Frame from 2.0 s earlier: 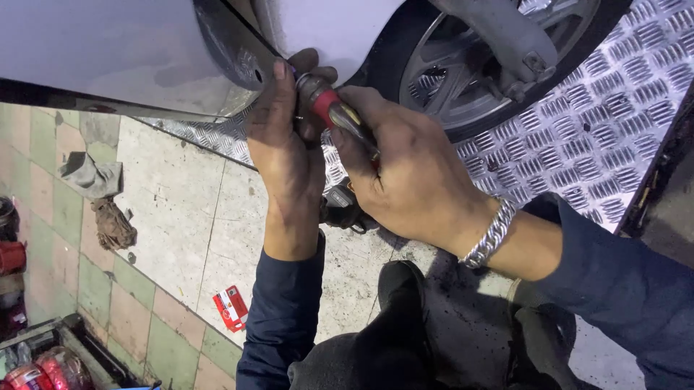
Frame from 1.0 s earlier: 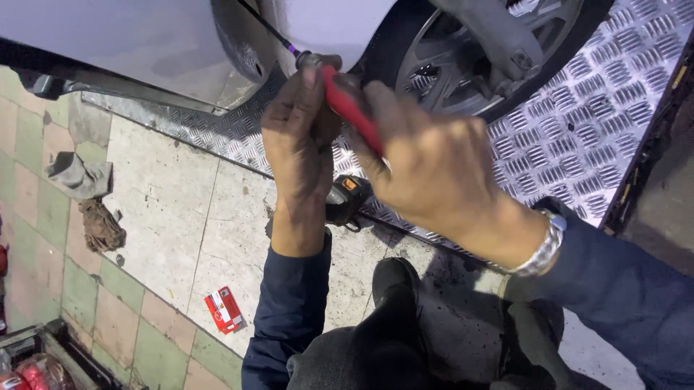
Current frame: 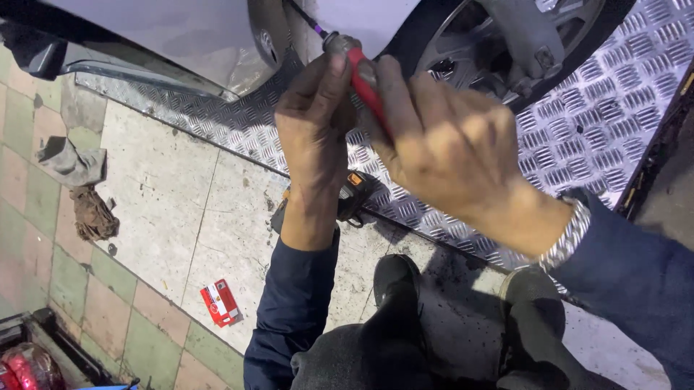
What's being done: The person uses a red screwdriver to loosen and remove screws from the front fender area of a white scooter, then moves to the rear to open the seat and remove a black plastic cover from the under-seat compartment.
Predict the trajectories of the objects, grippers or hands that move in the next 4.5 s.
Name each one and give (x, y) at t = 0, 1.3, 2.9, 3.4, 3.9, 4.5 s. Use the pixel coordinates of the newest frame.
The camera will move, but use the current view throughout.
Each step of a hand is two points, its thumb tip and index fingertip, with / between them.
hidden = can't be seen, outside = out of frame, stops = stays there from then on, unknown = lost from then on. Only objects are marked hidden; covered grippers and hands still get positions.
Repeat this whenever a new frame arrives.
red-handled screwdriver: (358, 69) (355, 54) (364, 31) (358, 13) (356, 16) (356, 30)
left hand: (340, 62)/(354, 52) (337, 61)/(350, 60) (325, 32)/(368, 31) (319, 38)/(355, 35) (324, 33)/(360, 25) (327, 39)/(361, 30)
right hand: (360, 109)/(379, 71) (380, 87)/(391, 52) (384, 17)/(396, 29) (378, 8)/(367, 49) (397, 0)/(414, 67) (379, 36)/(376, 46)

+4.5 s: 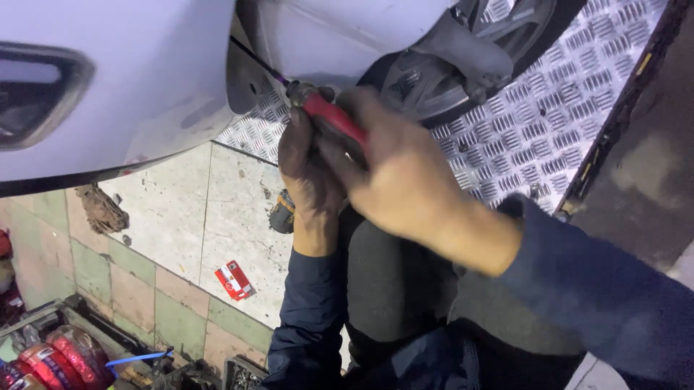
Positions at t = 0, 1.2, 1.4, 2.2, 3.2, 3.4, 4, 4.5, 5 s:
red-handled screwdriver: (317, 106) (324, 127) (490, 186) outside (605, 107) (582, 97) outside outside outside
white scooter front fender with wheel: (342, 27) (342, 27) (342, 27) outside (361, 123) (366, 111) stops
left hand: (294, 114)/(322, 94) (314, 121)/(328, 122) (363, 190)/(372, 161) (442, 162)/(449, 155) (464, 312)/(443, 302) (539, 220)/(522, 210) outside outside outside
right hand: (333, 123)/(334, 120) (331, 145)/(338, 145) (470, 195)/(479, 180) outside (640, 123)/(586, 156) (588, 116)/(554, 125) outside outside outside

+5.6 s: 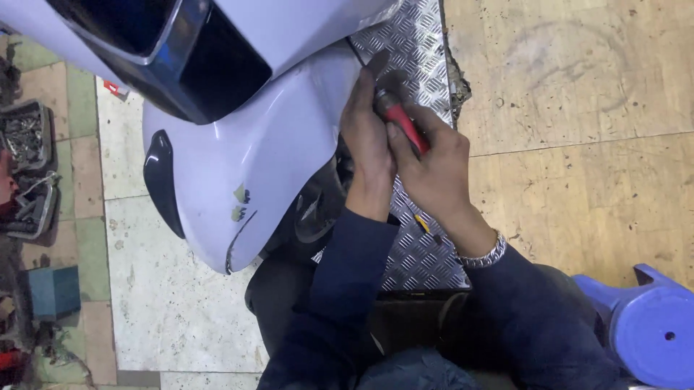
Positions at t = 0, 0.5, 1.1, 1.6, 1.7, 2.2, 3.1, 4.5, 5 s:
red-handled screwdriver: (395, 113) (387, 103) (388, 117) (396, 114) (392, 117) (389, 119) (378, 109) (375, 102) (379, 103)
left hand: (366, 68)/(384, 55) (356, 72)/(379, 57) (373, 84)/(396, 90) (388, 94)/(389, 90) (382, 86)/(391, 85) (381, 87)/(389, 84) (362, 83)/(388, 79) (362, 77)/(382, 83) (364, 82)/(384, 76)
right hand: (393, 126)/(396, 106) (383, 115)/(383, 97) (394, 160)/(411, 120) (390, 153)/(419, 114) (403, 143)/(405, 135) (398, 146)/(408, 133) (379, 128)/(398, 119) (389, 114)/(387, 127) (376, 129)/(398, 106)

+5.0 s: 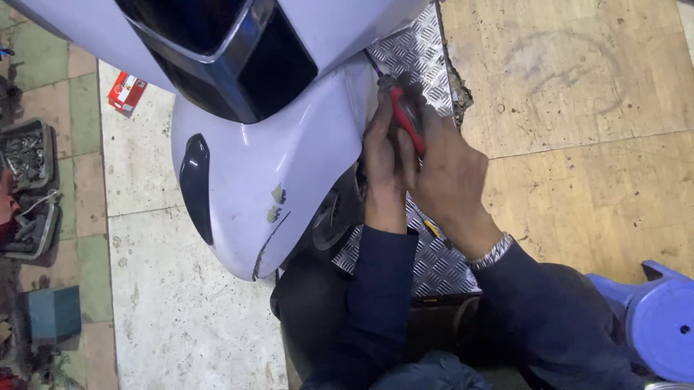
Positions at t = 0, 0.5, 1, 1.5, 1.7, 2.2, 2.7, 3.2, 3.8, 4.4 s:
red-handled screwdriver: (398, 104) (404, 102) (401, 99) (402, 99) (389, 97) (453, 125) (474, 122) (484, 120) outside outside
red and black pliers: hidden hidden hidden hidden hidden hidden (433, 158) (489, 136) (518, 99) (518, 99)
left hand: (382, 84)/(400, 78) (386, 83)/(402, 81) (388, 79)/(407, 74) (383, 84)/(402, 84) (381, 95)/(401, 82) (430, 146)/(437, 142) (434, 213)/(417, 202) (485, 146)/(475, 135) outside outside
right hand: (398, 128)/(417, 106) (427, 111)/(426, 140) (401, 120)/(422, 102) (408, 113)/(412, 122) (391, 114)/(406, 123) (448, 147)/(453, 139) (440, 163)/(444, 162) (477, 143)/(491, 140) outside outside

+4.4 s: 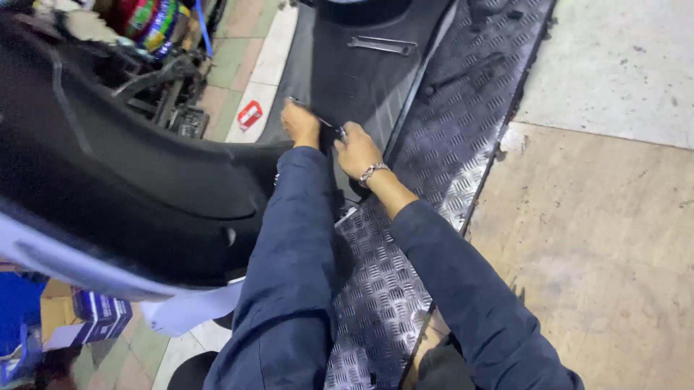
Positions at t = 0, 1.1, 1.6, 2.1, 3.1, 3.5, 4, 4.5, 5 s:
red-handled screwdriver: (343, 133) outside outside outside (299, 321) (298, 315) (302, 307) stops
left hand: (297, 109)/(288, 100) (299, 295)/(312, 289) (280, 314)/(293, 307) (291, 307)/(307, 304) (286, 344)/(305, 338) (282, 337)/(295, 343) (286, 324)/(295, 332) (290, 320)/(302, 323) (292, 319)/(306, 327)
right hand: (337, 141)/(343, 129) (345, 382)/outside outside (321, 388)/(336, 378) (301, 294)/(312, 282) (315, 273)/(312, 278) (320, 266)/(318, 268) stops

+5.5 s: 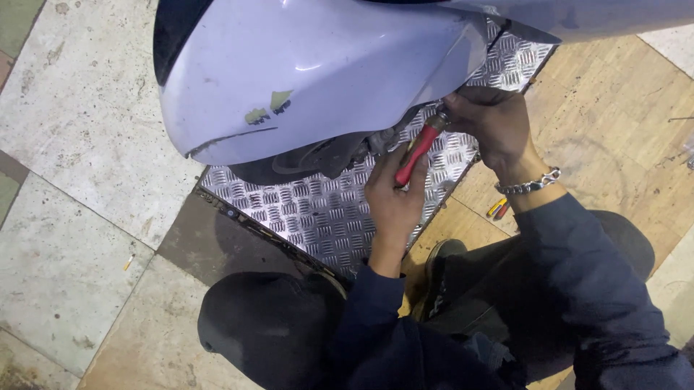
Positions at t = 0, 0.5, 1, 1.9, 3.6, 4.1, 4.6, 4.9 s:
left hand: (426, 161)/(414, 148) (423, 182)/(422, 151) (419, 170)/(406, 141) (398, 161)/(414, 150) (390, 149)/(425, 153) (408, 165)/(420, 145) (422, 165)/(412, 135) (411, 167)/(417, 139)
right hand: (441, 96)/(448, 99) (441, 93)/(445, 96) (445, 88)/(448, 94) (452, 88)/(449, 87) (462, 78)/(461, 73) (468, 79)/(467, 70) (470, 72)/(467, 68) (473, 71)/(467, 68)

